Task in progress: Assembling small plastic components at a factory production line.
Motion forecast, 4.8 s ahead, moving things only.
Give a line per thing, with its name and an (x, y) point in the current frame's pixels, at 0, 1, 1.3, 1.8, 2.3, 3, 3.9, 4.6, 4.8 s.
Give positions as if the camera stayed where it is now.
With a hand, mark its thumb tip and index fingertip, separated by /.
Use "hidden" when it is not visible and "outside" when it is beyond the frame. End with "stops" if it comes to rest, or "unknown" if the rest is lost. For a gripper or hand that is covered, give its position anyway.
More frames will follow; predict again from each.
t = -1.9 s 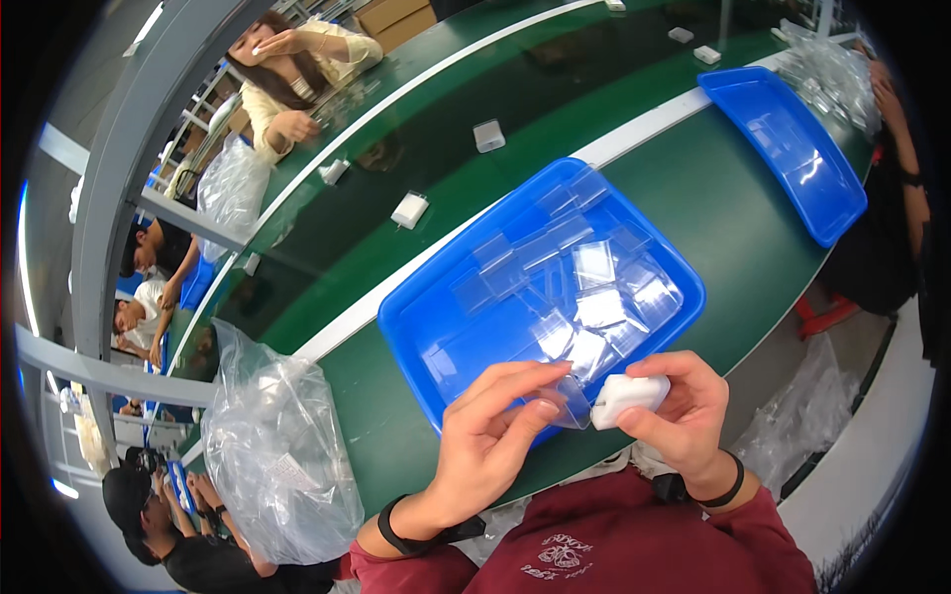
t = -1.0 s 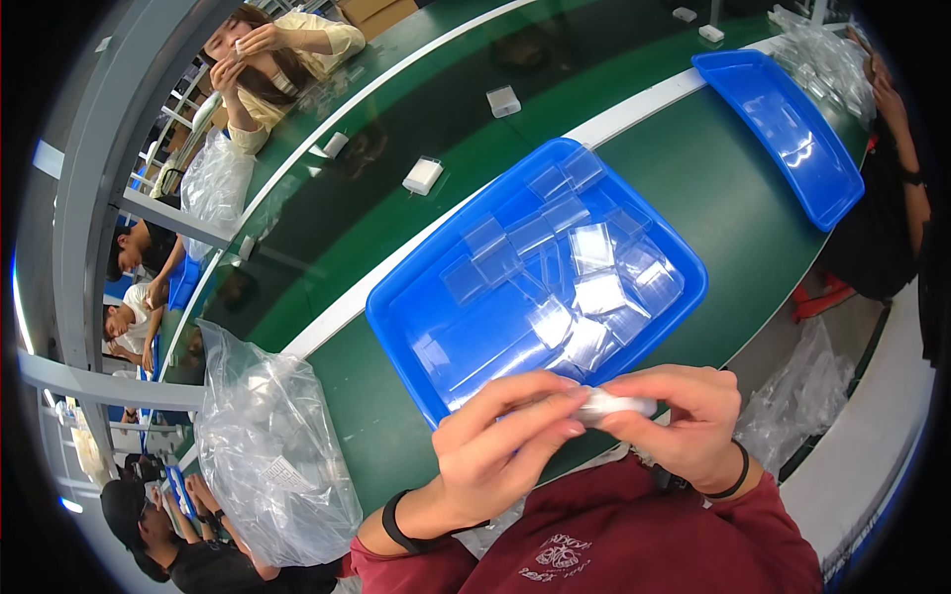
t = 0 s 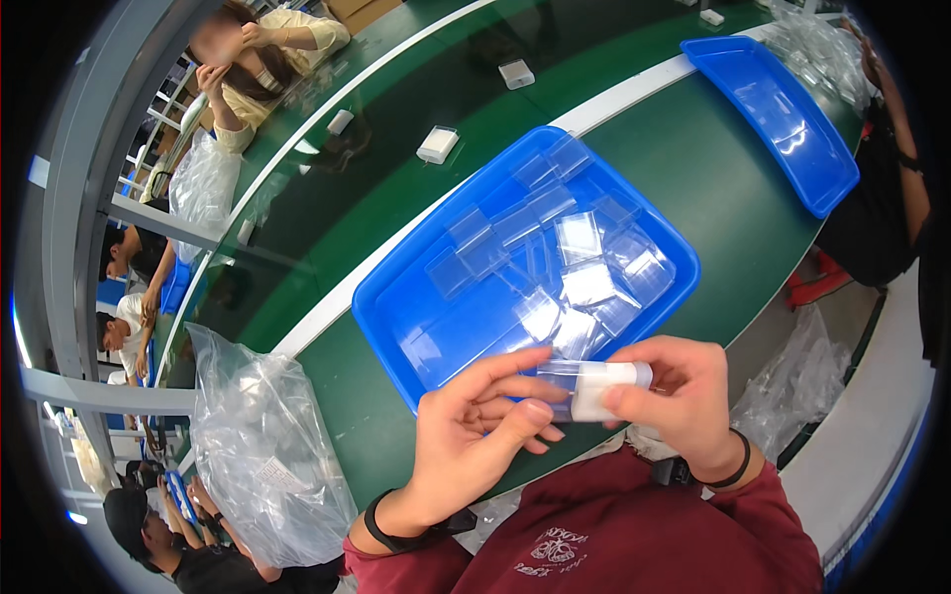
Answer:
white charger block: (609, 391) (624, 381) (629, 396) (614, 451) (630, 429) (613, 444) (610, 437) (601, 438) (610, 406)
clear plastic sleeve: (582, 391) (620, 376) (635, 395) (637, 413) (639, 429) hidden (621, 440) (616, 441) (618, 404)
left hand: (550, 417)/(542, 360) (563, 445)/(541, 379) (587, 427)/(580, 378) (597, 470)/(596, 428) (598, 469)/(593, 422) (594, 461)/(595, 424) (594, 468)/(582, 419) (585, 462)/(574, 416) (591, 439)/(575, 404)
right hand: (607, 404)/(600, 372) (594, 404)/(611, 351) (672, 444)/(654, 406) (754, 475)/(691, 481) (786, 367)/(699, 385) (763, 433)/(695, 469) (716, 350)/(691, 432) (690, 356)/(663, 435) (702, 323)/(644, 384)

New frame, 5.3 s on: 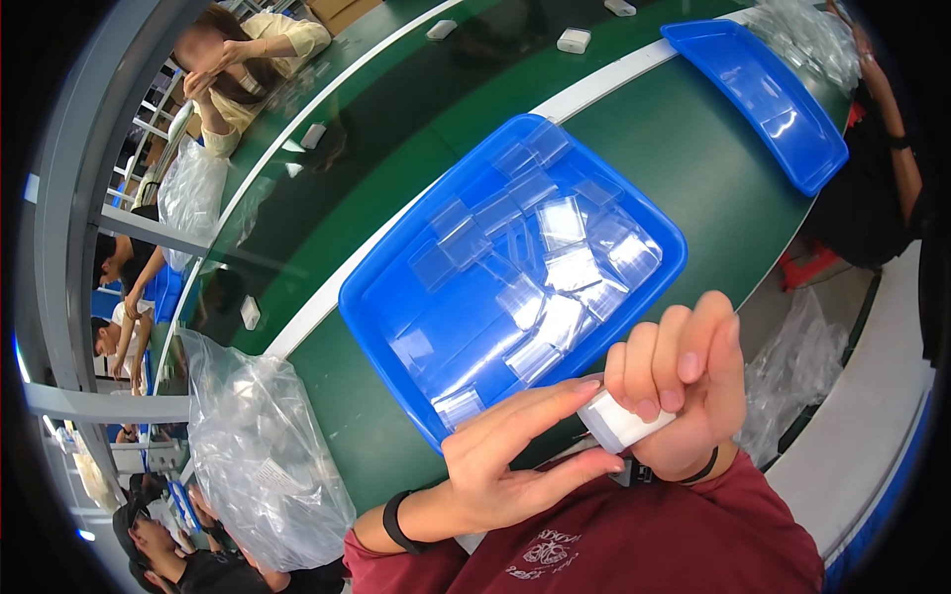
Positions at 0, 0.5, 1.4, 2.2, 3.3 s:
white charger block: (624, 419) (656, 385) (320, 230) stops
clear plastic sleeve: (629, 417) (658, 383) (320, 230) stops
left hand: (612, 464)/(583, 386) (603, 450)/(581, 372) (304, 270)/(325, 277) (335, 306)/(323, 303) unknown
right hand: (736, 319)/(689, 365) (626, 471)/(666, 413) (722, 555)/(680, 550) (780, 409)/(743, 378) (817, 496)/(779, 484)

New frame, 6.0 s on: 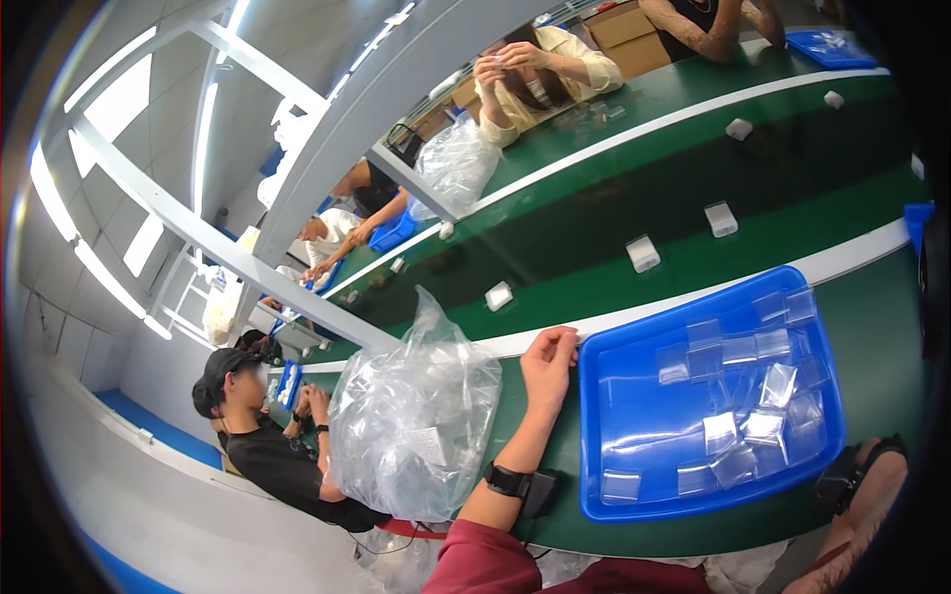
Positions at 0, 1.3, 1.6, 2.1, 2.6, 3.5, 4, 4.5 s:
left hand: (568, 334)/(570, 332) (573, 340)/(581, 337) (610, 437)/(622, 439) (589, 446)/(640, 486) (593, 414)/(632, 460) (710, 475)/(738, 401) (702, 501)/(747, 458) (706, 507)/(742, 466)

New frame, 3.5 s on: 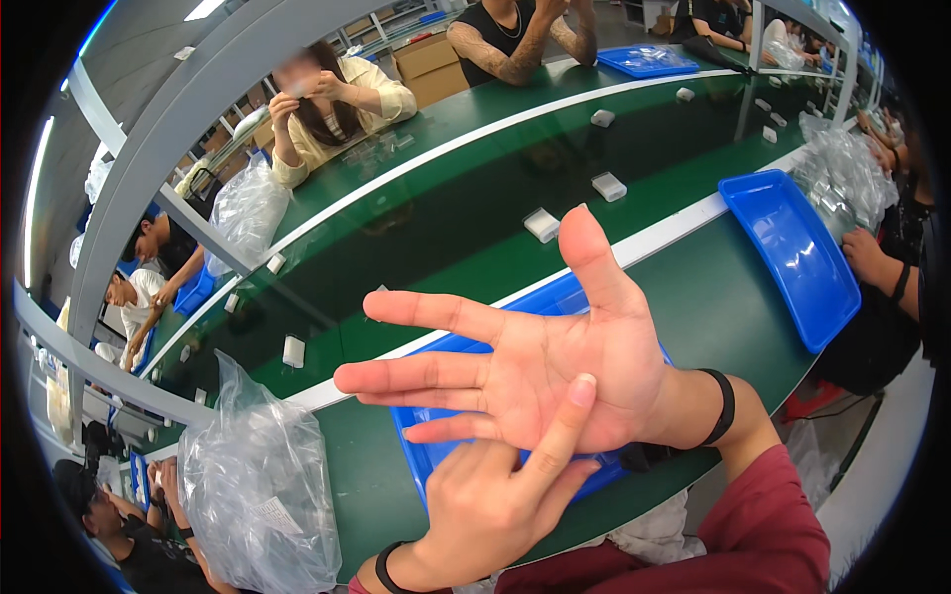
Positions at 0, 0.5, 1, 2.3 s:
left hand: (582, 459)/(582, 383) (586, 485)/(616, 432) (594, 489)/(615, 440) (610, 526)/(614, 500)
right hand: (578, 200)/(379, 312) (590, 209)/(360, 343) (579, 212)/(359, 344) (605, 188)/(375, 318)

